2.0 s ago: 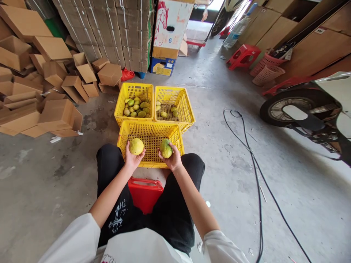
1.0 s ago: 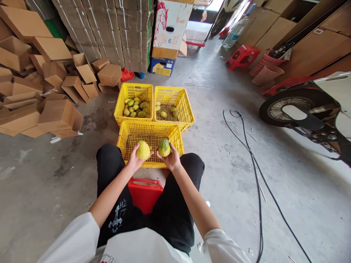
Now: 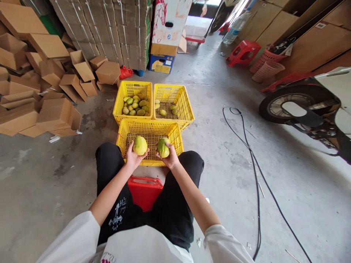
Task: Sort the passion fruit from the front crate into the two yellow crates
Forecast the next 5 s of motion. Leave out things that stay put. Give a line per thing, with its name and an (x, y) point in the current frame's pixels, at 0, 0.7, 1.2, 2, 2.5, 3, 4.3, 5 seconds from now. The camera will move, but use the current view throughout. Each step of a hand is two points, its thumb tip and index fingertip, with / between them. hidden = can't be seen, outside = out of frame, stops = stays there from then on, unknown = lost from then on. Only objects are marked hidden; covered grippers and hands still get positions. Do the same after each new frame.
left hand: (134, 140)/(141, 140) (138, 143)/(141, 139) (139, 143)/(141, 137) (145, 144)/(143, 140) (137, 141)/(141, 140) (142, 142)/(144, 141) (141, 143)/(144, 142) (140, 144)/(145, 142)

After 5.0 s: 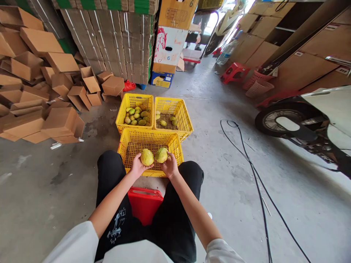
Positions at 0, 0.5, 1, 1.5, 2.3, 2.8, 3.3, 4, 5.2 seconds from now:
left hand: (141, 153)/(146, 151) (145, 152)/(144, 152) (142, 153)/(143, 152) (139, 152)/(144, 154) (139, 150)/(142, 151) (138, 152)/(143, 151) (143, 151)/(141, 148) (146, 153)/(147, 148) (148, 153)/(148, 152)

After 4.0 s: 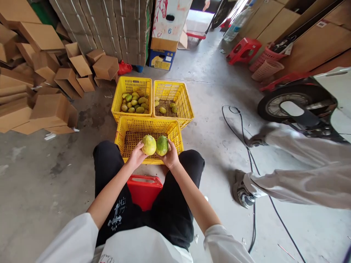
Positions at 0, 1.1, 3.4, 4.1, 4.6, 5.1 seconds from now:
yellow passion fruit: (149, 145) (146, 145) (140, 146) (144, 97) hidden hidden
empty yellow crate: (149, 140) (149, 140) (149, 140) (153, 137) (181, 141) (191, 141)
left hand: (145, 143)/(145, 137) (147, 143)/(147, 141) (144, 152)/(140, 145) unknown
right hand: (165, 140)/(163, 139) (161, 141)/(163, 140) (177, 146)/(178, 153) (181, 152)/(179, 150) (180, 153)/(178, 152) (179, 154)/(177, 152)

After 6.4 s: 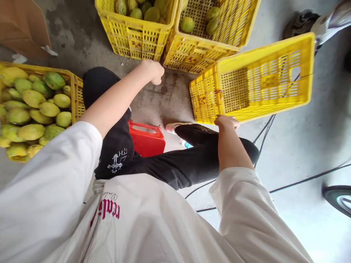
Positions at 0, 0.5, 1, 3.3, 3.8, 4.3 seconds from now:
yellow crate full of passion fruit: (38, 111) (38, 111) (38, 111) (45, 111) (52, 111) (52, 110)

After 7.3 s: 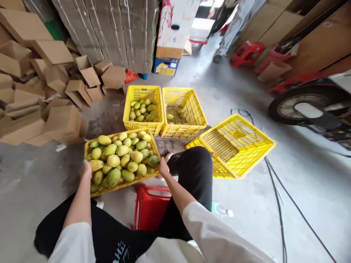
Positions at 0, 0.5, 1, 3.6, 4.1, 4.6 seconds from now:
yellow crate full of passion fruit: (122, 159) (123, 158) (123, 157) (160, 150) stops
red plastic stool: (152, 208) (152, 208) (159, 206) stops
right hand: (160, 163)/(158, 161) (160, 164)/(158, 161) (157, 158)/(156, 155) (187, 152)/(187, 154) (190, 139)/(183, 140) unknown

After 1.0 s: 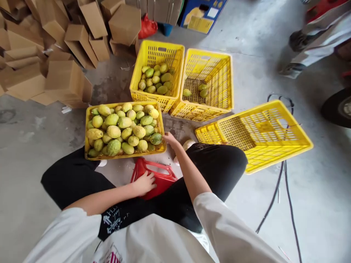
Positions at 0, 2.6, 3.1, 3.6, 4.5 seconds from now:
yellow crate full of passion fruit: (124, 130) (165, 129) (167, 130) (165, 129) (163, 128)
left hand: (150, 187)/(153, 189) (126, 122)/(126, 126) (139, 125)/(137, 116) (168, 185)/(167, 185) (161, 157)/(163, 160)
right hand: (160, 136)/(160, 134) (195, 135)/(194, 137) (204, 121)/(195, 120) unknown

